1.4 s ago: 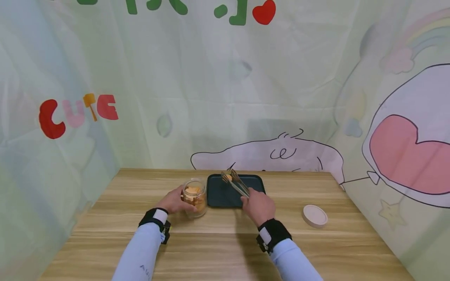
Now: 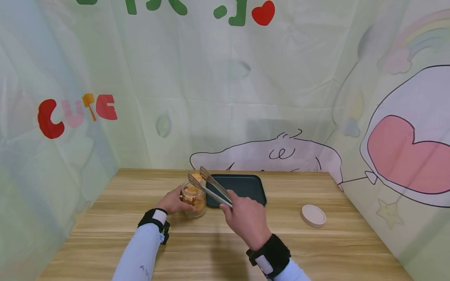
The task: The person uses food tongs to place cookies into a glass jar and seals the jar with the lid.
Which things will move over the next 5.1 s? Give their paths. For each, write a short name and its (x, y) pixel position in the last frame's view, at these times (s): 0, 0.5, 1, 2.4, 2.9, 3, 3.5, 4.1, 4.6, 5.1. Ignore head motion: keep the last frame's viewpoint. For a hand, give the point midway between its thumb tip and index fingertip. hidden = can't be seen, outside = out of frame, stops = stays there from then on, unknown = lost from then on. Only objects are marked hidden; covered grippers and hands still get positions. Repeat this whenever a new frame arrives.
metal food tongs: (214, 191) (221, 186) (230, 183) (253, 190) (251, 192) (251, 190) (251, 196) stops
white round jar lid: (314, 215) (314, 215) (314, 215) (314, 215) (314, 215) (314, 215) (314, 215) (311, 213) (308, 211) (303, 204)
small round cookie: (197, 178) (197, 188) (197, 188) (197, 188) (197, 188) (197, 188) (197, 188) (197, 188) (197, 188) hidden
right hand: (229, 198) (236, 194) (244, 192) (267, 197) (262, 197) (263, 195) (282, 197) (306, 204) (312, 212) (306, 204)

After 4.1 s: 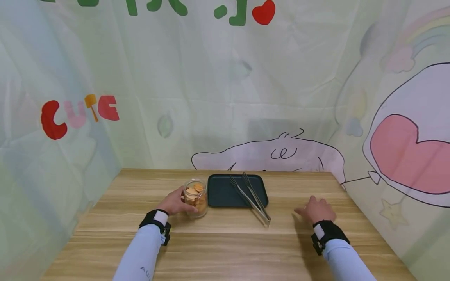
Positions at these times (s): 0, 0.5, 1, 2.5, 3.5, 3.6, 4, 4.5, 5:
glass cookie jar: (195, 199) (195, 199) (195, 198) (223, 210) (228, 217) stops
white round jar lid: (313, 213) (310, 211) (304, 205) (251, 207) (241, 213) stops
left hand: (199, 198) (199, 198) (202, 196) (228, 214) (235, 222) stops
right hand: (308, 204) (314, 212) (308, 204) (254, 203) (241, 207) stops

